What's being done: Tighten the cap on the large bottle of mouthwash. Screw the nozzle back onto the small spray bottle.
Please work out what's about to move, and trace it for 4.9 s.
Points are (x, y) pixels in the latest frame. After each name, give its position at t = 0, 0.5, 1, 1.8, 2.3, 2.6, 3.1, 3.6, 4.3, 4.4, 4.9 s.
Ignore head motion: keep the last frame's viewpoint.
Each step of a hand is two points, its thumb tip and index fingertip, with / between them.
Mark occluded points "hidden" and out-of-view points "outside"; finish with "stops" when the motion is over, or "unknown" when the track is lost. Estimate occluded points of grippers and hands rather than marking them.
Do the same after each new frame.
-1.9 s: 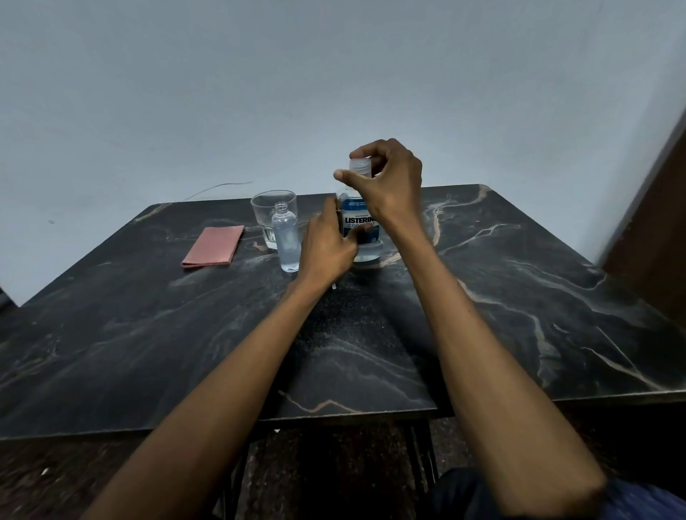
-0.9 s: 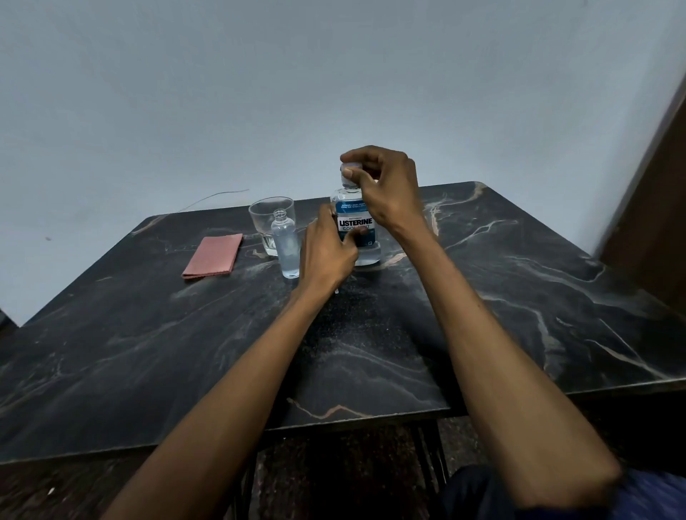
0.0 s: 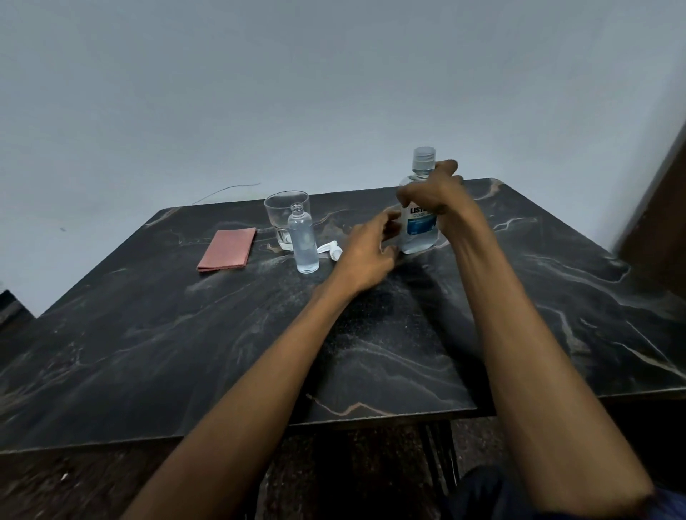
small clear spray bottle: (303, 240) (303, 240) (303, 240) (306, 241) (312, 240) (314, 240) (323, 242) stops
white pump nozzle with tube: (333, 252) (330, 250) (326, 249) (356, 160) (370, 152) (349, 146) (314, 188) (316, 192) stops
left hand: (391, 248)/(395, 213) (349, 190)/(355, 176) (306, 210)/(291, 194) (314, 221)/(310, 212) (322, 223)/(317, 215) (327, 224)/(318, 216) (330, 218)/(321, 213) (334, 221)/(326, 211) (331, 220)/(322, 209) (331, 221)/(326, 209) (336, 224)/(328, 212)
right hand: (404, 200)/(436, 174) (395, 135)/(402, 129) (326, 246)/(340, 242) (359, 161)/(352, 169) (371, 152)/(368, 158) (351, 150)/(354, 152) (317, 193)/(318, 186) (312, 200)/(331, 205) (320, 205)/(322, 193) (318, 206)/(326, 195) (320, 206)/(327, 198)

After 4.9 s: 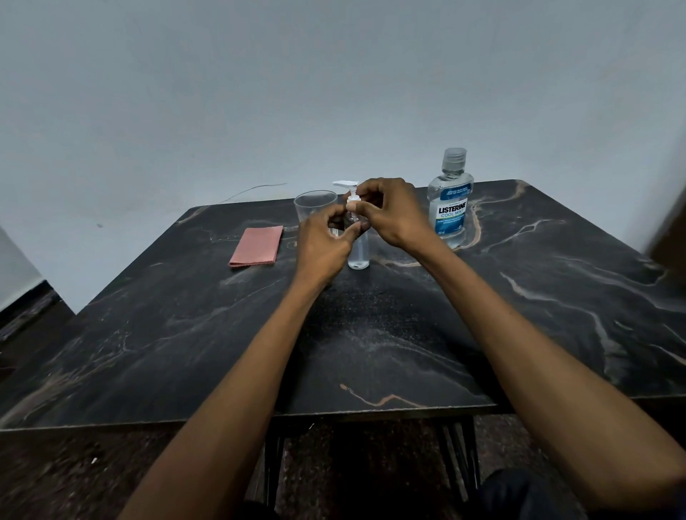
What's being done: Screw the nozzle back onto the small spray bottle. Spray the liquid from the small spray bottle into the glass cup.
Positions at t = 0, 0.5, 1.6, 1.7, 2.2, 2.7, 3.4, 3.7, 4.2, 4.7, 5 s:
small clear spray bottle: (358, 241) (358, 239) (365, 234) (364, 234) (377, 230) (373, 231) (377, 233) (373, 230) stops
white pump nozzle with tube: (352, 194) (352, 193) (363, 191) (363, 189) (357, 191) (349, 200) (351, 207) (348, 199) (350, 205) (347, 202) (345, 209)
clear glass cup: (315, 208) (315, 208) (323, 225) (323, 231) (317, 238) stops
left hand: (366, 222)/(358, 210) (362, 216)/(355, 207) (341, 223)/(306, 211) (340, 228)/(308, 215) (333, 242)/(309, 220) (338, 244)/(317, 215) stops
right hand: (351, 205)/(357, 197) (350, 197)/(355, 199) (351, 229)/(358, 163) (351, 224)/(360, 162) (356, 217)/(349, 171) (352, 220)/(338, 186) (349, 219)/(345, 201) (353, 217)/(338, 189) (346, 215)/(345, 200) (350, 219)/(337, 191) (344, 222)/(341, 204)

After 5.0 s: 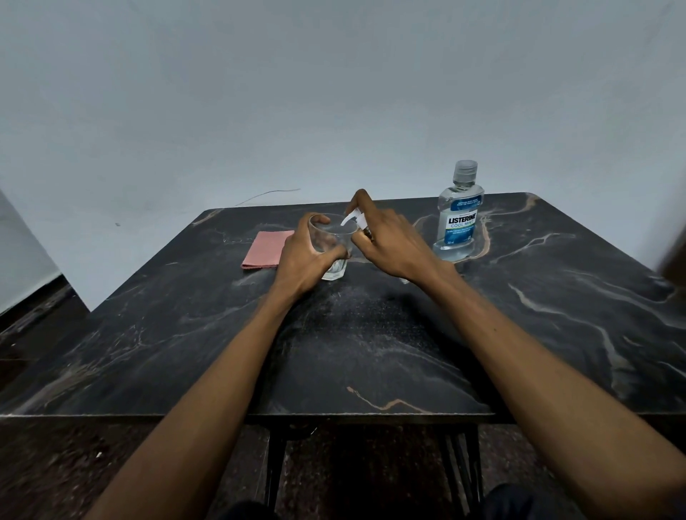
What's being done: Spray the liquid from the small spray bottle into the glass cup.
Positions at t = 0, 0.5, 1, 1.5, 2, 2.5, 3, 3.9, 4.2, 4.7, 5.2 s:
small clear spray bottle: (379, 241) (380, 242) (380, 240) (383, 240) (389, 242) (384, 249) (388, 248) (384, 223) (384, 220) stops
white pump nozzle with tube: (357, 217) (357, 213) (358, 210) (364, 208) (382, 199) (385, 203) (391, 203) (384, 185) (384, 182) stops
clear glass cup: (331, 246) (333, 246) (332, 246) (333, 245) (334, 246) (338, 245) (337, 244) (344, 223) (344, 219) stops
left hand: (348, 250)/(330, 224) (349, 251)/(331, 224) (349, 251)/(330, 225) (350, 250)/(330, 224) (351, 249)/(328, 225) (357, 250)/(331, 225) (359, 252)/(330, 226) (358, 240)/(333, 212) (358, 237)/(334, 209) (355, 241)/(322, 213) (403, 244)/(406, 239)
right hand: (355, 229)/(353, 212) (359, 231)/(350, 205) (361, 230)/(349, 201) (363, 225)/(356, 201) (372, 220)/(382, 193) (368, 242)/(375, 211) (382, 254)/(396, 216) (376, 238)/(392, 218) (376, 237)/(392, 218) (390, 247)/(395, 231) (454, 207)/(468, 197)

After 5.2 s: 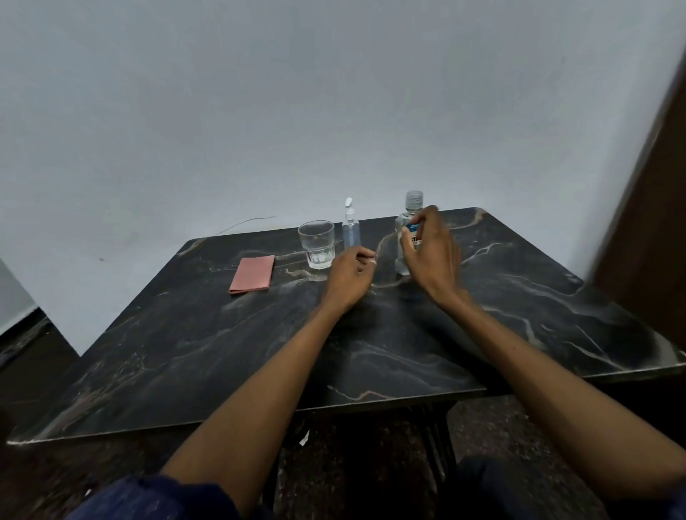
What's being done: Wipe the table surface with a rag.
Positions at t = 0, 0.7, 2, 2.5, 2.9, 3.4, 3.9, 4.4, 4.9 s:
large Listerine mouthwash bottle: (409, 238) (404, 230) stops
translucent mouthwash cap: (414, 199) (404, 193) stops
pink rag: (253, 273) (253, 273) (255, 271) (254, 269) (276, 267) (286, 265) (276, 258) (274, 284) (288, 313)
left hand: (369, 263)/(371, 258) (387, 269)/(390, 240) (258, 285)/(253, 277) (249, 277)/(247, 277) (265, 257)/(264, 259) (276, 270)/(283, 264) (233, 262)/(240, 263) (234, 275)/(249, 274) (249, 291)/(264, 284)
right hand: (406, 230)/(416, 222) (400, 254)/(410, 243) (301, 270)/(292, 270) (297, 276)/(283, 275) (287, 247)/(271, 264) (299, 249)/(279, 255) (286, 252)/(283, 252) (286, 297)/(276, 302) (262, 333)/(265, 306)

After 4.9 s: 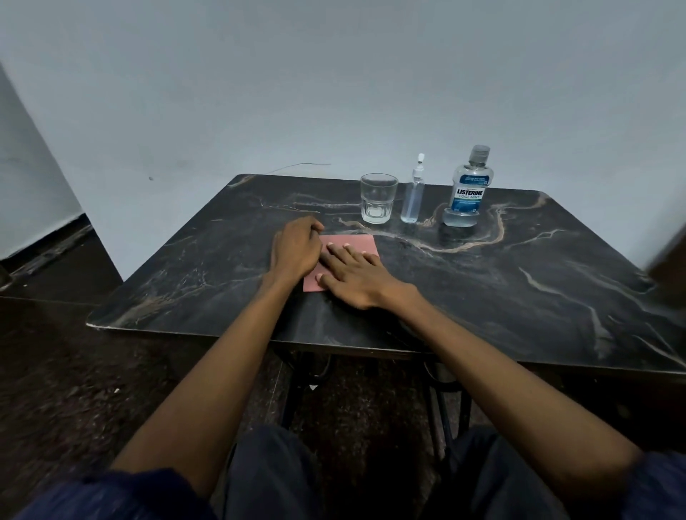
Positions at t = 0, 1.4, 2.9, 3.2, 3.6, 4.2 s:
pink rag: (341, 259) (348, 263) (582, 289) (551, 289) (522, 259) (450, 280)
left hand: (308, 230)/(321, 227) (310, 216)/(325, 224) (391, 259)/(373, 264) (404, 266)/(381, 274) (396, 266)/(383, 266) (384, 266)/(382, 264)
right hand: (320, 273)/(322, 249) (323, 266)/(325, 248) (566, 289)/(560, 273) (528, 294)/(530, 286) (515, 263)/(513, 253) (434, 287)/(427, 268)

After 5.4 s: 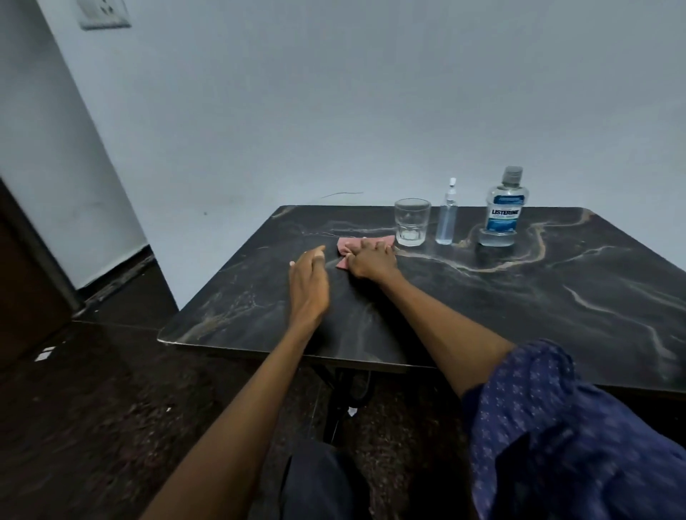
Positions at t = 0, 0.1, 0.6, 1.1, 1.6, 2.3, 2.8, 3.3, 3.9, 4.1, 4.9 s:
pink rag: (362, 249) (345, 254) (453, 266) (463, 293) (371, 274) (570, 277) (367, 338) (434, 272) (422, 255) (426, 253) (422, 241)
left hand: (314, 255)/(322, 249) (313, 258)/(320, 251) (342, 264)/(349, 282) (344, 266)/(344, 265) (342, 262)/(342, 256) (347, 263)/(343, 269) (345, 264)/(350, 269) (401, 216)/(414, 235) (384, 233)/(391, 237) (394, 238)/(395, 238) (410, 243)/(394, 233)
right hand: (351, 256)/(352, 243) (331, 266)/(329, 254) (430, 275)/(441, 258) (453, 300)/(447, 280) (350, 297)/(350, 272) (553, 278)/(554, 265) (362, 351)/(348, 332) (428, 228)/(426, 254) (436, 242)/(432, 235) (430, 244)/(430, 227) (441, 233)/(452, 218)

